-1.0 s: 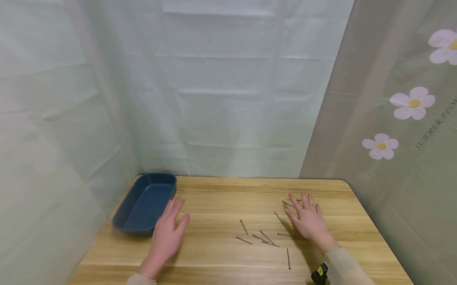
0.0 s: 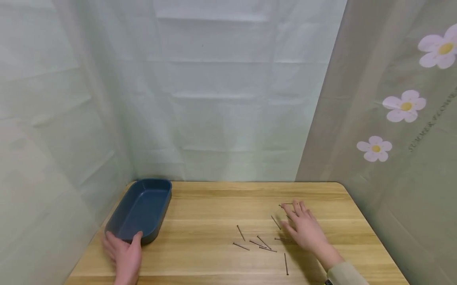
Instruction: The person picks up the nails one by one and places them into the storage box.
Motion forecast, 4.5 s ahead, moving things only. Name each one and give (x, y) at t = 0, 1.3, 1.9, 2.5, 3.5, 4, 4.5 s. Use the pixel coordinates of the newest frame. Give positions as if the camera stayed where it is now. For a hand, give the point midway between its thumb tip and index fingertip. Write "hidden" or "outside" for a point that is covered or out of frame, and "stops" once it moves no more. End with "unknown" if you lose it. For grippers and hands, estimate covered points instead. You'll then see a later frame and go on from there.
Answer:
dark blue storage box: (139, 211) (142, 210) (160, 209) (179, 208) (196, 210) stops
left hand: (112, 232) (113, 236) (124, 228) (137, 218) (155, 204) stops
right hand: (275, 214) (275, 224) (274, 224) (276, 226) (279, 232) (282, 242) (279, 244)

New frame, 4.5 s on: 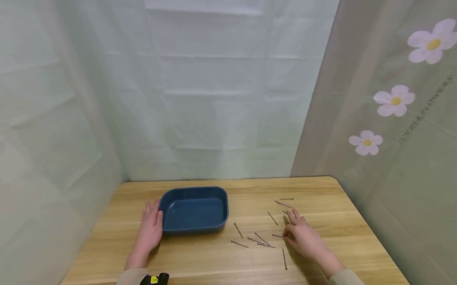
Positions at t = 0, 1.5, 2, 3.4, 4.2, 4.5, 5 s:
thin metal nail: (280, 236) (279, 236) (279, 236) (275, 230) (256, 222) (241, 219) (219, 217)
right hand: (277, 239) (279, 243) (278, 242) (274, 238) (255, 230) (240, 226) (216, 226)

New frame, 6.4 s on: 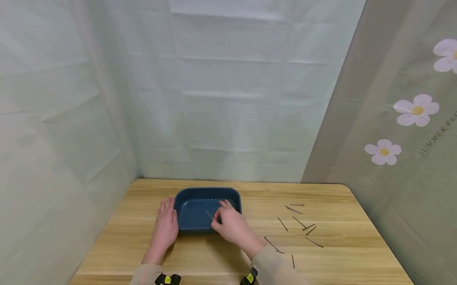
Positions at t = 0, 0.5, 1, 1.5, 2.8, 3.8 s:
thin metal nail: (211, 216) (201, 213) (192, 212) (187, 212) stops
right hand: (208, 224) (198, 221) (184, 221) (180, 214) (181, 212) (190, 214)

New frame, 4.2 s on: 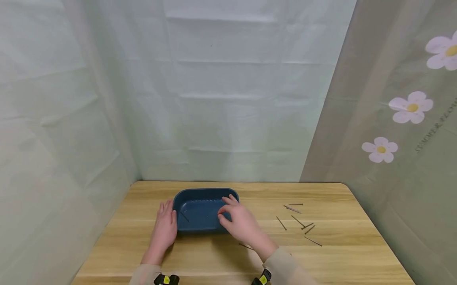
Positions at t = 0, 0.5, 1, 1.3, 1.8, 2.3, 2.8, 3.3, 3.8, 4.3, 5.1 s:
right hand: (210, 218) (231, 221) (255, 225) (268, 233) (280, 247) (284, 253) (283, 255) (283, 257) (284, 256) (285, 257) (287, 262)

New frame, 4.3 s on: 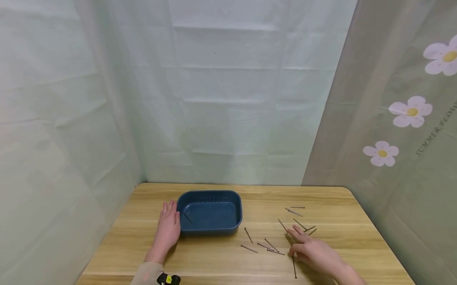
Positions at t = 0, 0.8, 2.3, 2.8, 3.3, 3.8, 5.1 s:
thin metal nail: (294, 267) (293, 266) (292, 264) (289, 257) (285, 250) (280, 246) (279, 240)
right hand: (286, 259) (288, 263) (291, 260) (286, 255) (283, 251) (278, 250) (279, 246)

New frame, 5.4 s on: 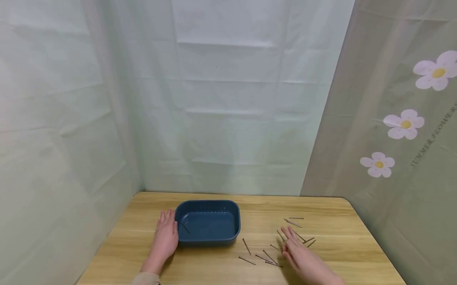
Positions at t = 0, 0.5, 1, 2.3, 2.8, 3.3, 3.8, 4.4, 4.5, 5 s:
thin metal nail: (277, 249) (271, 239) (265, 234) (227, 222) (213, 223) (201, 223) (194, 225) (191, 224) stops
right hand: (276, 255) (270, 246) (264, 240) (226, 228) (210, 227) (199, 227) (194, 225) (189, 226) stops

